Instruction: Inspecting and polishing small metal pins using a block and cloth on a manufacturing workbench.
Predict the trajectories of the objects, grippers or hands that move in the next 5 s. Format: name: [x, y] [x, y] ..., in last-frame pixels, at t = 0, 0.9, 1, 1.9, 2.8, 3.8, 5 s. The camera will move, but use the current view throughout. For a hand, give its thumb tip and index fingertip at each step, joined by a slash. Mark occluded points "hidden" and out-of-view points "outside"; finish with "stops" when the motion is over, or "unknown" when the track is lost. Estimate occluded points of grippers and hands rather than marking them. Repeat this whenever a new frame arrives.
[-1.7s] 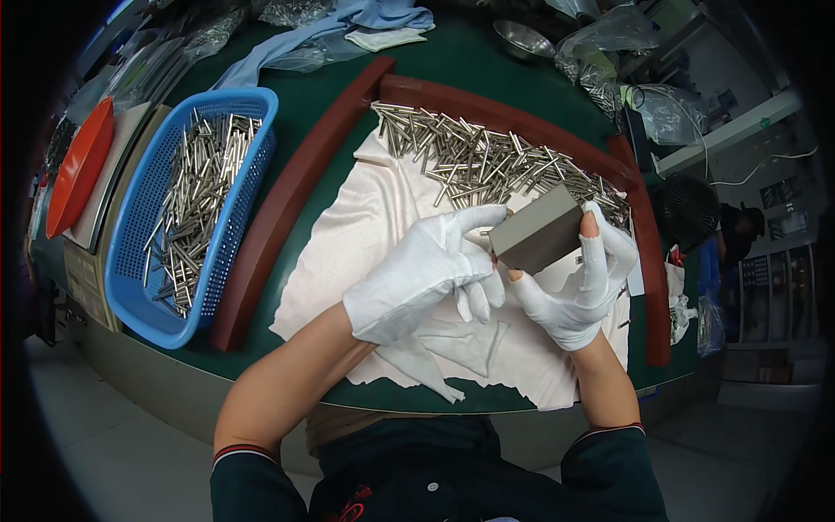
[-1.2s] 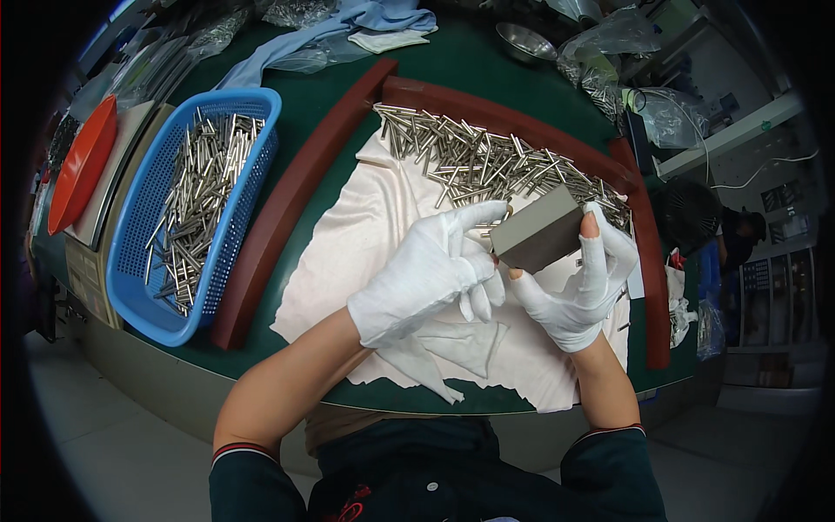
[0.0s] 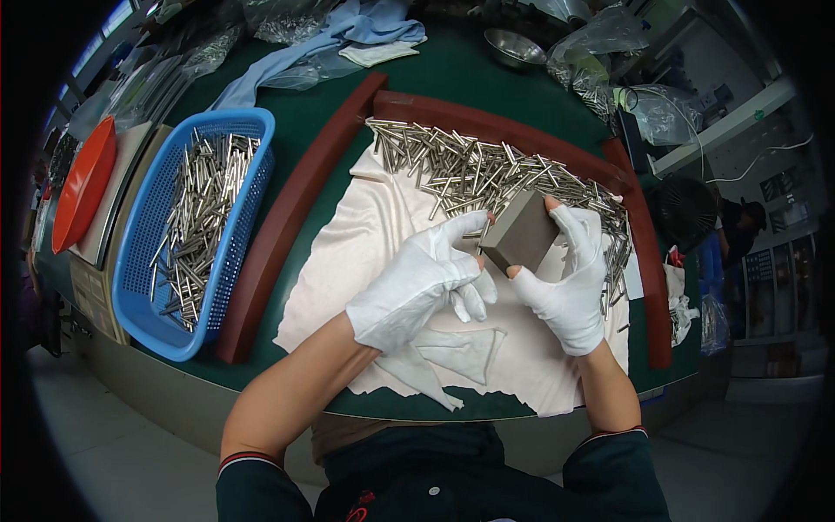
left hand: [475, 263]/[479, 225] [485, 261]/[486, 226] [484, 262]/[485, 227] [485, 273]/[485, 231] [487, 281]/[484, 238] [481, 277]/[479, 226] [470, 270]/[474, 212]
right hand: [509, 273]/[547, 200] [507, 268]/[558, 204] [508, 269]/[551, 201] [508, 272]/[558, 202] [508, 276]/[541, 202] [500, 277]/[553, 205] [512, 266]/[572, 202]

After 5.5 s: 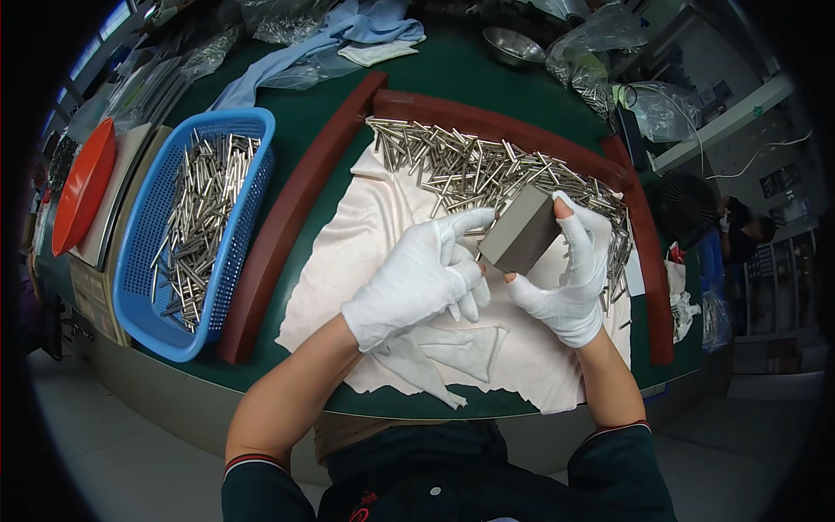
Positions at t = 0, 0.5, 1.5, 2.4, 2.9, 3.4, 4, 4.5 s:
gray sanding block: [521, 232] [539, 221] [561, 208] [520, 231] [576, 209] [608, 189] [602, 187] [601, 188]
small metal pin: [485, 240] [477, 231] [476, 229] [473, 232] [399, 180] [343, 210] hidden hidden
left hand: [471, 271]/[478, 220] [462, 259]/[472, 207] [471, 248]/[472, 209] [470, 257]/[464, 214] [392, 208]/[384, 154] [321, 222]/[324, 210] [145, 193]/[144, 187] [475, 215]/[493, 208]
right hand: [511, 271]/[557, 198] [524, 256]/[577, 189] [540, 240]/[593, 184] [505, 271]/[550, 199] [548, 240]/[621, 190] [581, 206]/[637, 180] [579, 200]/[632, 177] [574, 202]/[626, 180]

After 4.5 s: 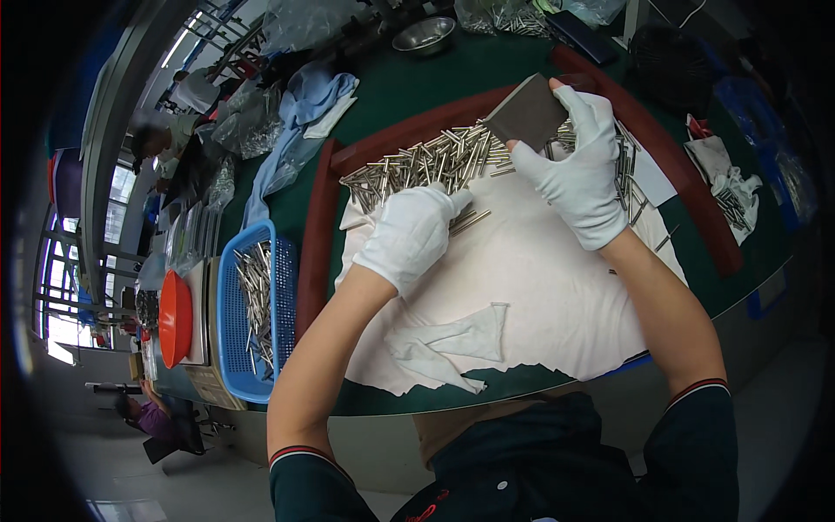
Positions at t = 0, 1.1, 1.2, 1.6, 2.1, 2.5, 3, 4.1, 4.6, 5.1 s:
gray sanding block: [527, 115] [522, 120] [526, 120] [518, 130] [513, 146] [481, 181] [448, 225] [446, 230] stops
small metal pin: hidden hidden hidden [396, 235] [396, 244] [405, 252] [422, 263] stops
left hand: [441, 211]/[458, 194] [454, 196]/[446, 198] [457, 196]/[451, 199] [388, 239]/[403, 239] [382, 258]/[391, 249] [394, 266]/[405, 242] [411, 277]/[434, 236] [408, 278]/[439, 241] [405, 274]/[434, 253] [411, 274]/[431, 267]
right hand: [510, 147]/[548, 88] [510, 153]/[541, 91] [512, 153]/[545, 91] [516, 163]/[531, 95] [512, 180]/[525, 110] [494, 221]/[486, 140] [465, 265]/[449, 181] [466, 270]/[442, 187] [459, 269]/[437, 186] [458, 270]/[438, 186]

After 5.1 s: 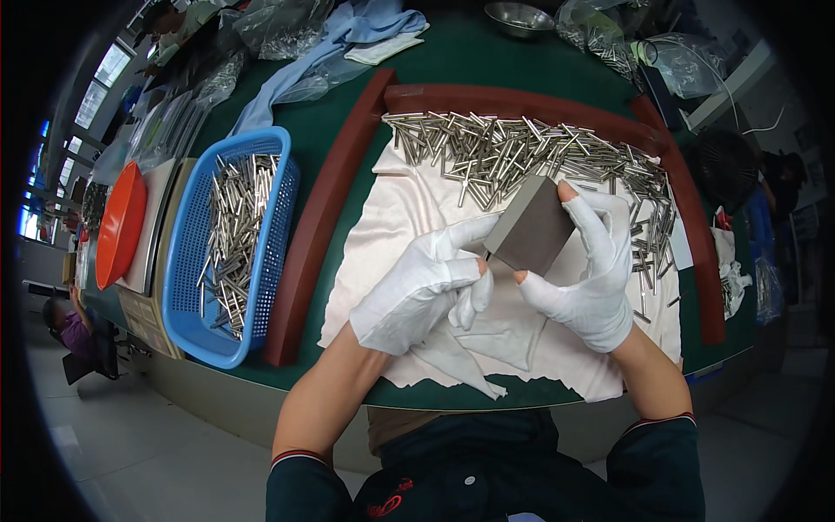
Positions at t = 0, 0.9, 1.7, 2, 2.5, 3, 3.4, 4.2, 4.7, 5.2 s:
gray sanding block: [530, 227] [526, 215] [532, 218] [542, 216] [533, 211] [530, 217] [532, 220] [533, 224] [541, 225] [561, 218]
small metal pin: [489, 251] [505, 260] [501, 244] [499, 237] [507, 247] [507, 251] [505, 250] [502, 257] [504, 253] [498, 231]
left hand: [485, 260]/[499, 258] [499, 271]/[514, 244] [495, 264]/[514, 223] [491, 261]/[514, 225] [505, 268]/[524, 249] [502, 265]/[522, 242] [500, 262]/[521, 240] [494, 266]/[520, 224] [496, 270]/[509, 219] [485, 266]/[492, 213]
right hand: [521, 269]/[557, 181] [518, 261]/[561, 171] [520, 264]/[567, 185] [526, 264]/[575, 179] [523, 262]/[569, 175] [520, 263]/[566, 177] [517, 266]/[565, 181] [524, 262]/[568, 194] [527, 268]/[577, 202] [541, 261]/[600, 190]

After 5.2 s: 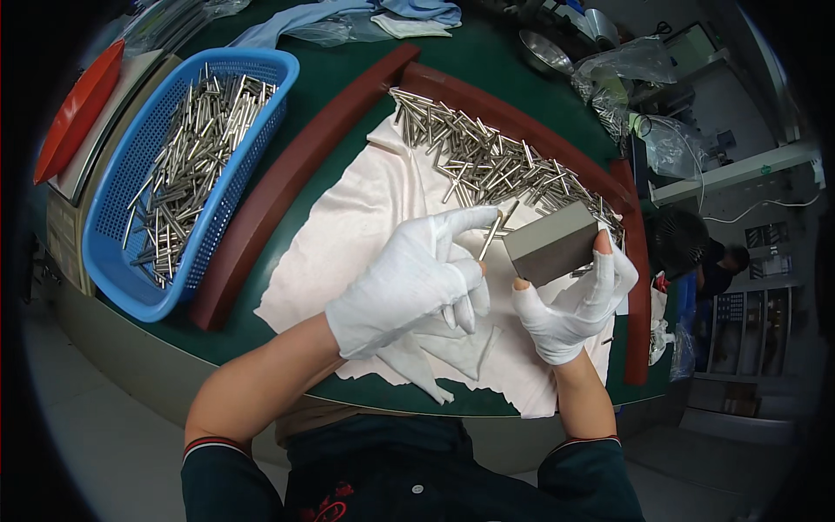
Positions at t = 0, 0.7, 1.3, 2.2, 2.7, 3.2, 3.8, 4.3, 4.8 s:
gray sanding block: [551, 244] [540, 249] [532, 237] [521, 238] [519, 230] [526, 229] [530, 228] [529, 227] [512, 230]
small metal pin: [489, 239] [496, 247] [497, 268] [486, 265] [483, 258] [489, 258] [487, 253] [487, 253] [469, 263]
left hand: [474, 269]/[481, 220] [492, 275]/[495, 227] [488, 288]/[504, 243] [493, 274]/[498, 266] [488, 273]/[496, 258] [489, 272]/[499, 255] [480, 269]/[501, 228] [478, 269]/[501, 225] [465, 271]/[487, 232]
right hand: [512, 278]/[600, 231] [496, 282]/[587, 231] [499, 278]/[577, 213] [497, 276]/[571, 206] [495, 271]/[562, 201] [499, 272]/[566, 203] [493, 269]/[577, 207] [491, 270]/[575, 207] [486, 270]/[566, 208]

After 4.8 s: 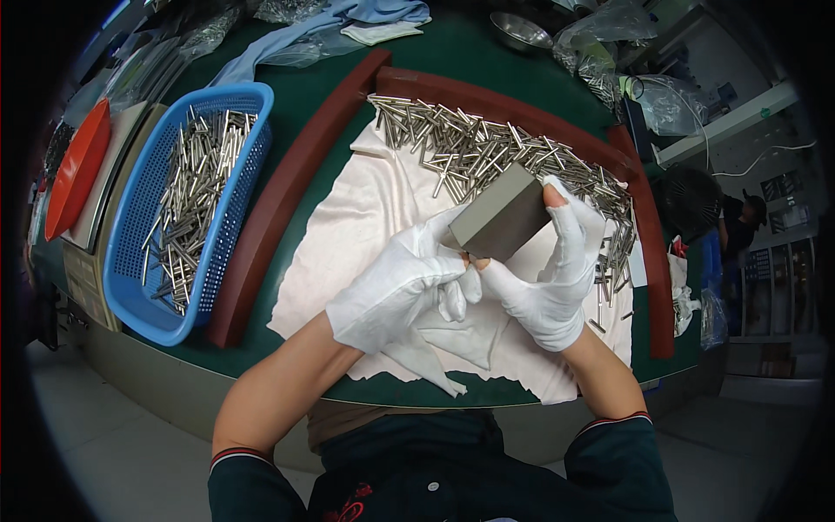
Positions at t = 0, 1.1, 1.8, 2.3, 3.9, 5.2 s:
gray sanding block: [501, 214] [513, 218] [531, 210] [515, 216] [624, 177] [632, 177]
small metal pin: [466, 253] [460, 224] [452, 215] [461, 223] hidden hidden
left hand: [460, 262]/[481, 219] [460, 249]/[455, 197] [445, 230]/[453, 190] [461, 242]/[462, 196] [365, 137]/[383, 129] [533, 189]/[532, 179]
right hand: [484, 257]/[549, 182] [501, 260]/[554, 197] [511, 251]/[568, 183] [501, 257]/[548, 187] [605, 179]/[642, 173] [617, 176]/[650, 180]

